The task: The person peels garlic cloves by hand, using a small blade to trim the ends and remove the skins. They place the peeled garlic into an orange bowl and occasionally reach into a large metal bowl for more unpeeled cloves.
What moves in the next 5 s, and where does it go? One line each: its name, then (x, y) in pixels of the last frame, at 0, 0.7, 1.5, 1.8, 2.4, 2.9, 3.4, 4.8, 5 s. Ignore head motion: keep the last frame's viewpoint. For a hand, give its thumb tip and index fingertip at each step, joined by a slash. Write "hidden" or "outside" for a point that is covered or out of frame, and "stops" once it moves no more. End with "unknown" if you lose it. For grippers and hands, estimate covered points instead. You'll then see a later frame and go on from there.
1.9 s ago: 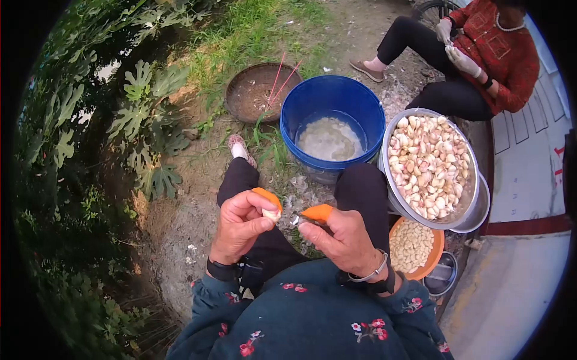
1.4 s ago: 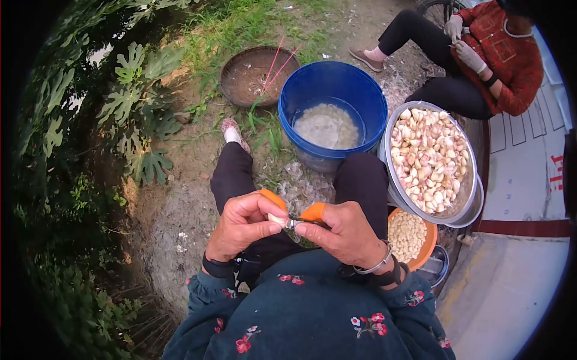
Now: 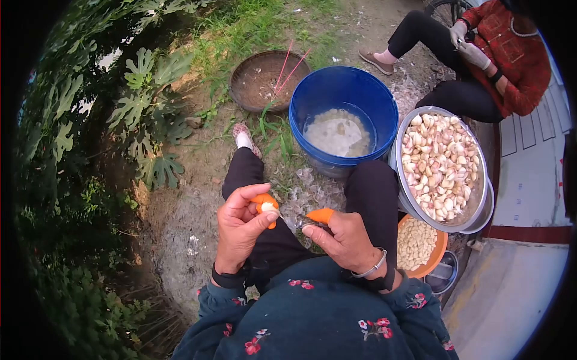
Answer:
small metal blade: (305, 225) (305, 227) (315, 215) (317, 218) (343, 204) (341, 194) (318, 196) hidden hidden
garlic clove: (269, 209) (292, 226) (286, 213) (294, 223) (295, 215) (311, 179) (366, 117) hidden hidden
left hand: (275, 213)/(270, 192) (293, 231)/(288, 223) (285, 220)/(280, 206) (290, 227)/(290, 214) (296, 223)/(298, 196) (309, 186)/(308, 168) (367, 123)/(370, 111) (427, 140)/(431, 137) (427, 138)/(428, 130)
right hand: (304, 231)/(318, 229) (310, 234)/(321, 230) (304, 230)/(305, 223) (308, 227)/(310, 226) (327, 210)/(329, 208) (331, 200)/(336, 209) (321, 207)/(324, 205) (311, 205)/(311, 203) (318, 205)/(318, 200)

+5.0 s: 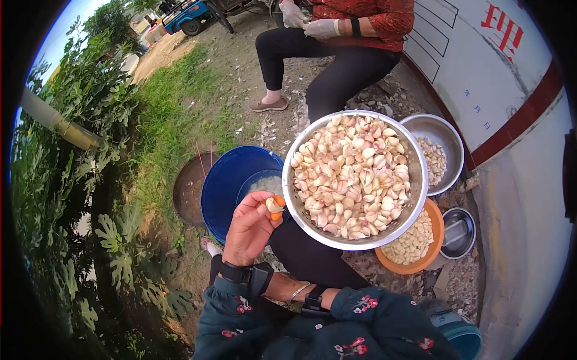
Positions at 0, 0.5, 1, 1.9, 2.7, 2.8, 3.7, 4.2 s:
small metal blade: hidden (249, 287) (231, 328) (244, 323) (224, 323) (226, 323) (231, 318) (223, 313)
plump garlic clove: (273, 206) (214, 304) (219, 329) (194, 330) (215, 325) (216, 326) (198, 321) (202, 320)
left hand: (267, 207)/(271, 194) (223, 312)/(209, 298) (226, 333)/(215, 324) (191, 337)/(188, 321) (218, 328)/(211, 318) (219, 328)/(212, 318) (196, 325)/(192, 311) (202, 326)/(196, 313)
right hand: (257, 291)/(261, 284) (252, 291)/(262, 291) (233, 335)/(243, 327) (249, 326)/(259, 318) (230, 331)/(233, 318) (230, 331)/(241, 321) (233, 326)/(241, 315) (222, 324)/(227, 314)

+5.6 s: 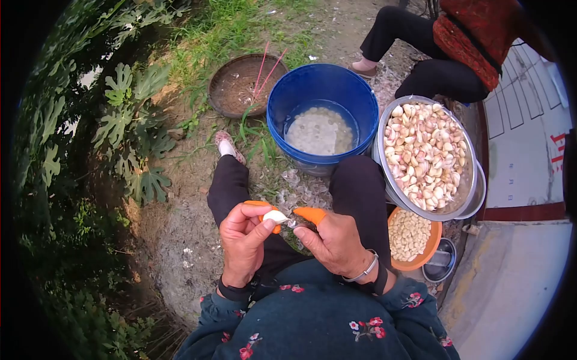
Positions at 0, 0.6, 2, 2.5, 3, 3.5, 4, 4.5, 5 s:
small metal blade: (294, 222) (293, 231) (292, 219) (295, 216) (284, 226) (284, 234) (279, 235) (285, 237) (287, 238)
plump garlic clove: (275, 217) (277, 228) (247, 213) (259, 217) (261, 220) (255, 230) (264, 234) (273, 237) (280, 243)
left hand: (272, 222)/(267, 208) (272, 232)/(270, 218) (240, 215)/(252, 200) (258, 228)/(259, 201) (266, 232)/(260, 212) (255, 238)/(262, 217) (262, 240)/(269, 226) (271, 244)/(277, 229) (278, 249)/(282, 237)
right hand: (296, 232)/(303, 216) (296, 240)/(300, 232) (295, 225)/(293, 216) (296, 222)/(291, 216) (287, 236)/(295, 218) (288, 242)/(292, 218) (287, 249)/(300, 240) (294, 248)/(306, 245) (303, 245)/(310, 245)

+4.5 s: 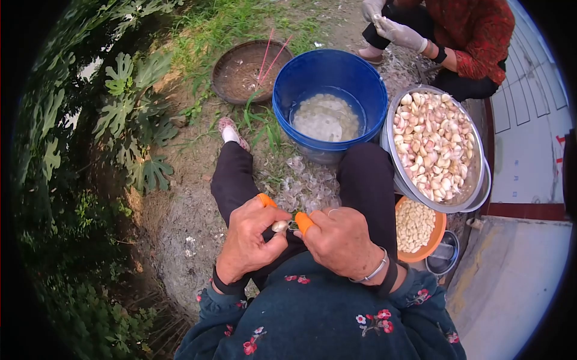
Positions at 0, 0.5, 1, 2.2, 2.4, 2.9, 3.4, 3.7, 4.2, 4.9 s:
small metal blade: (293, 226) (295, 227) (299, 219) (315, 207) (315, 204) (312, 209) (315, 213) (327, 198) (321, 208) (352, 172)
plump garlic clove: (280, 226) (287, 233) (281, 227) (298, 214) (297, 213) (300, 219) (300, 225) (303, 211) (300, 208) (335, 176)
left hand: (278, 234)/(285, 218) (285, 238)/(289, 226) (282, 234)/(280, 219) (296, 221)/(294, 212) (295, 220)/(293, 213) (288, 222)/(294, 216) (288, 216)/(290, 220) (287, 204)/(291, 206) (285, 203)/(289, 204) (305, 227)/(303, 228)
right hand: (302, 237)/(315, 234) (312, 234)/(319, 234) (300, 231)/(302, 215) (301, 220)/(309, 218) (301, 219)/(312, 221) (302, 224)/(312, 222) (304, 229)/(308, 224) (308, 212)/(303, 196) (301, 220)/(302, 199) (349, 172)/(322, 175)

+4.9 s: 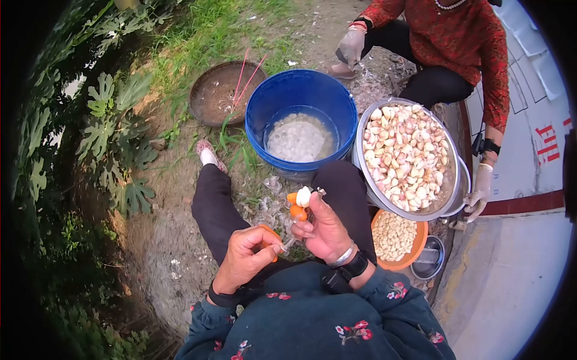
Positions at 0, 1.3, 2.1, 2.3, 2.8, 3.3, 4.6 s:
small metal blade: (320, 193) (334, 194) (325, 152) (323, 142) (318, 120) (340, 169) hidden
plump garlic clove: (304, 197) (315, 199) (311, 211) (301, 208) (309, 114) hidden hidden
left hand: (279, 247)/(277, 248) (271, 239)/(275, 232) (312, 224)/(306, 213) (301, 216)/(297, 209) (297, 118)/(296, 118) (309, 169)/(311, 168) (396, 182)/(393, 175)
right hand: (317, 193)/(291, 197) (331, 196)/(301, 200) (322, 210)/(307, 219) (313, 205)/(299, 216) (330, 107)/(303, 124) (318, 172)/(312, 172) (432, 243)/(418, 238)

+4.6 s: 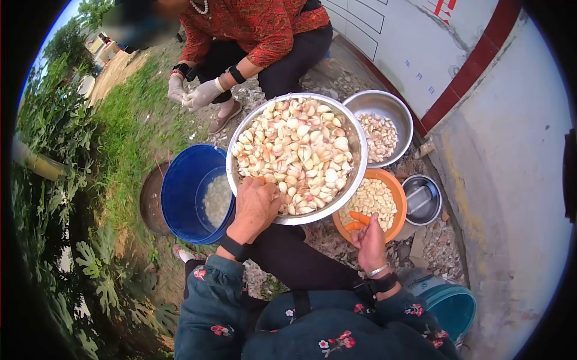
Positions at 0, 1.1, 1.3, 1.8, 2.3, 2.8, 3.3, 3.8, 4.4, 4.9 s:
small metal blade: hidden (255, 275) (247, 284) (237, 291) (231, 293) (224, 283) (233, 286) (242, 281) (248, 281) (250, 281)
slender garlic clove: hidden (237, 277) (230, 286) (225, 294) (216, 298) (195, 294) (212, 293) (223, 287) (231, 286) (227, 290)
left hand: (279, 198)/(272, 195) (240, 281)/(235, 272) (235, 291)/(228, 283) (228, 299)/(222, 293) (220, 302)/(214, 294) (194, 295)/(190, 285) (212, 296)/(206, 287) (217, 287)/(222, 280) (239, 293)/(233, 280) (231, 295)/(232, 281)
right hand: (377, 213)/(359, 218) (257, 287)/(269, 275) (250, 296)/(267, 288) (244, 301)/(258, 296) (236, 300)/(240, 290) (221, 294)/(224, 284) (220, 296)/(226, 291) (231, 290)/(236, 288) (236, 289)/(242, 287) (237, 291)/(242, 292)

